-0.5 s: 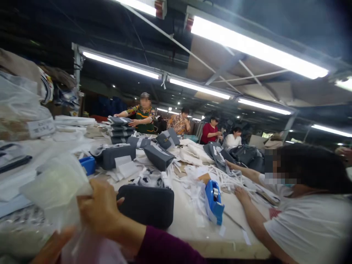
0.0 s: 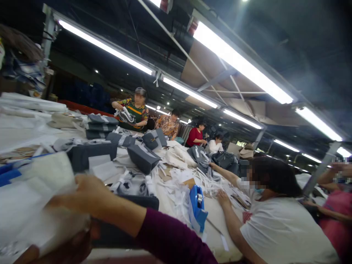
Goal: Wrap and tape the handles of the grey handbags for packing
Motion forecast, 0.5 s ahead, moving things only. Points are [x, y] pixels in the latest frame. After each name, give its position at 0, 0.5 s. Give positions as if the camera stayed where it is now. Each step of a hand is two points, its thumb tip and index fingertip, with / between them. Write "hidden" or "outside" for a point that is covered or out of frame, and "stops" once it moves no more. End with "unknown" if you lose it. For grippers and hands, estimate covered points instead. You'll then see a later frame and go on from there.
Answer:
bunch of white wrapping strips: [39, 205] outside
right hand: [53, 197]/[68, 194] [18, 230]/[11, 219]

